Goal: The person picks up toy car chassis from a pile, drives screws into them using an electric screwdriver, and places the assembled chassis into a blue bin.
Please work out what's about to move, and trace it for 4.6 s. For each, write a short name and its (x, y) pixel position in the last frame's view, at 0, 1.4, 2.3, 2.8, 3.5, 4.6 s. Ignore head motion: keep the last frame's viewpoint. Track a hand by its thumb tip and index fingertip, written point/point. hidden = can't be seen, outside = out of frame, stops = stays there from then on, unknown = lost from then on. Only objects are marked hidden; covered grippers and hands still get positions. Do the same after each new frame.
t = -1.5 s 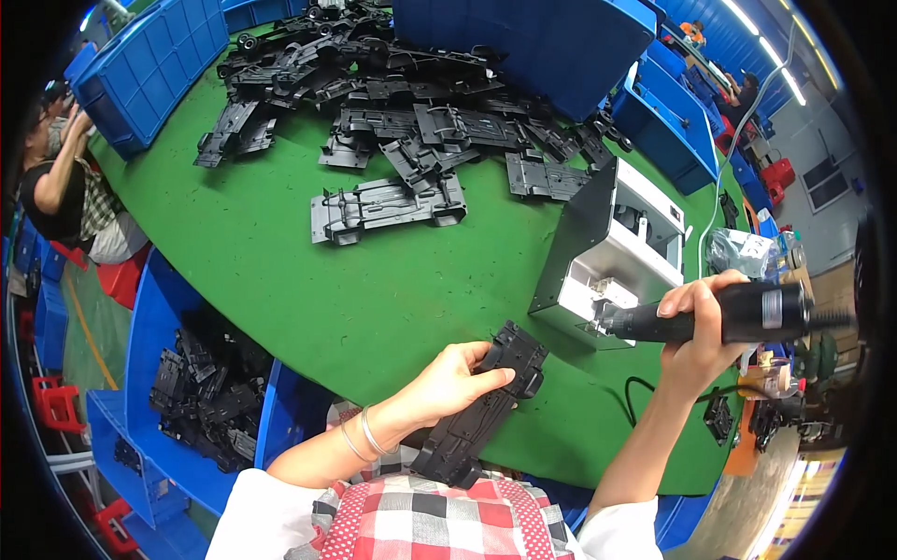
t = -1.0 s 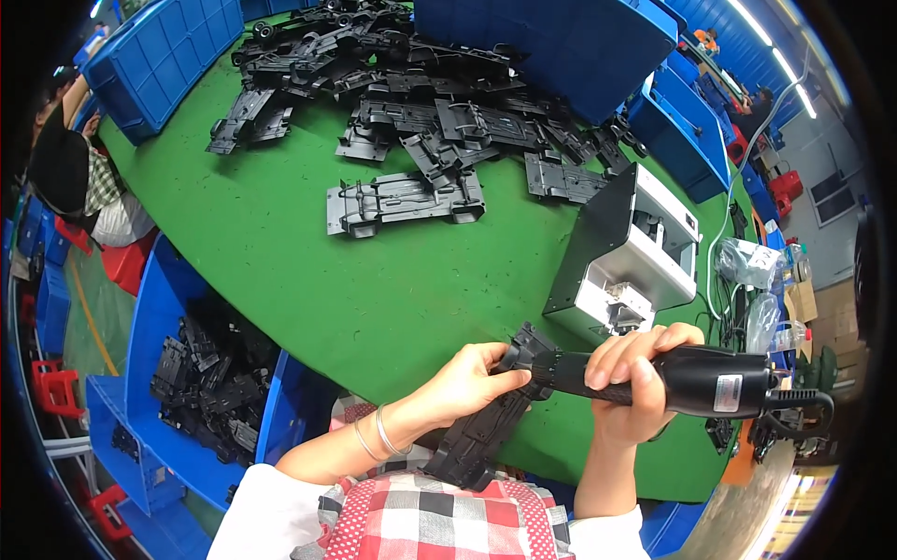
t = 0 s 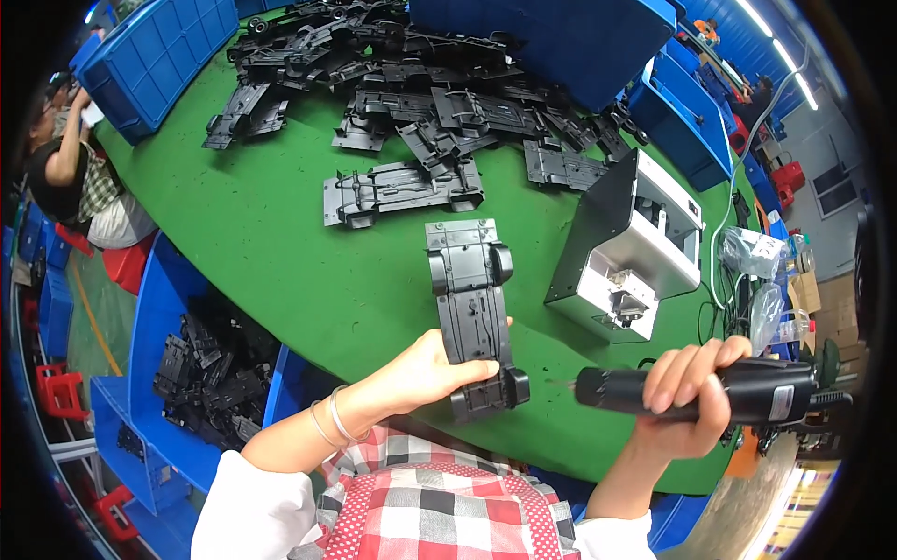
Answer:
black electric screwdriver: (698, 391) (670, 397) (690, 477) (720, 493) (745, 393) (687, 371)
black toy car chassis: (474, 318) (476, 299) (666, 466) hidden hidden hidden
black toy car chassis: (402, 190) (402, 190) (402, 190) (402, 190) (452, 230) (485, 398)
left hand: (498, 367)/(506, 330) (520, 357)/(524, 316) (590, 471)/(610, 432) (633, 310)/(650, 303) (452, 200)/(454, 137) (527, 347)/(529, 338)
right hand: (712, 380)/(728, 349) (649, 388)/(681, 359) (668, 477)/(689, 454) (725, 473)/(734, 462) (770, 384)/(774, 361) (648, 346)/(686, 330)

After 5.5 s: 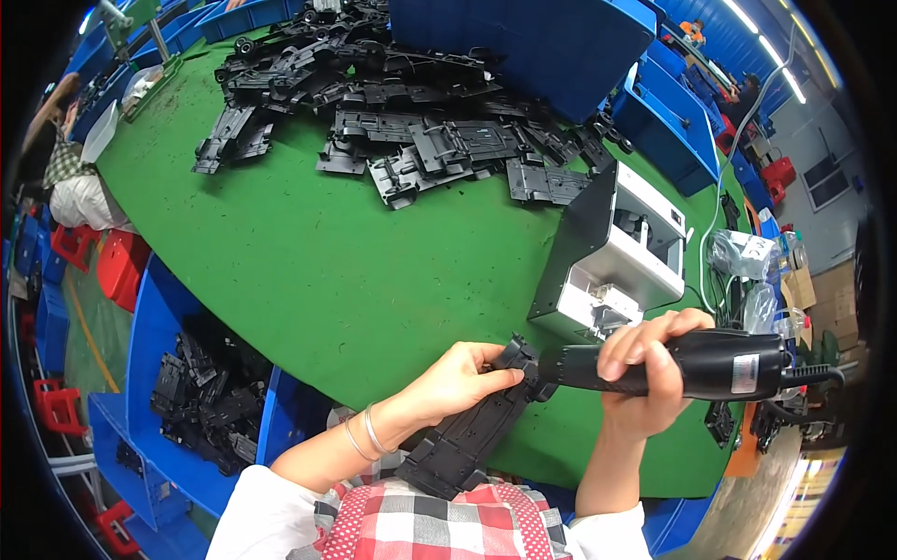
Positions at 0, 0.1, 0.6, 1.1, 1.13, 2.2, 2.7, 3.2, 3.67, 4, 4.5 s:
black electric screwdriver: (676, 365) (661, 365) (728, 385) (689, 377) (681, 383) (706, 356) (641, 416) (637, 445) (718, 496) (733, 396) (712, 350)
black toy car chassis: (474, 421) (477, 420) (493, 429) (470, 333) (471, 332) (483, 329) (488, 332) (649, 432) hidden hidden hidden
black toy car chassis: (468, 143) (468, 143) (468, 143) (468, 143) (468, 143) (468, 143) (468, 143) (468, 143) (471, 128) (456, 265) (487, 397)
left hand: (523, 375)/(530, 371) (525, 376)/(533, 372) (509, 460)/(522, 444) (490, 376)/(498, 351) (492, 374)/(499, 351) (503, 364)/(514, 363) (510, 369)/(513, 380) (538, 486)/(526, 461) (500, 152)/(509, 99) (477, 225)/(477, 195) (521, 346)/(522, 347)
right hand: (652, 343)/(683, 322) (632, 341)/(666, 323) (745, 377)/(762, 351) (691, 360)/(710, 330) (683, 367)/(703, 337) (698, 328)/(720, 309) (599, 403)/(638, 382) (626, 456)/(649, 418) (713, 488)/(728, 477) (747, 380)/(763, 359) (716, 329)/(731, 300)

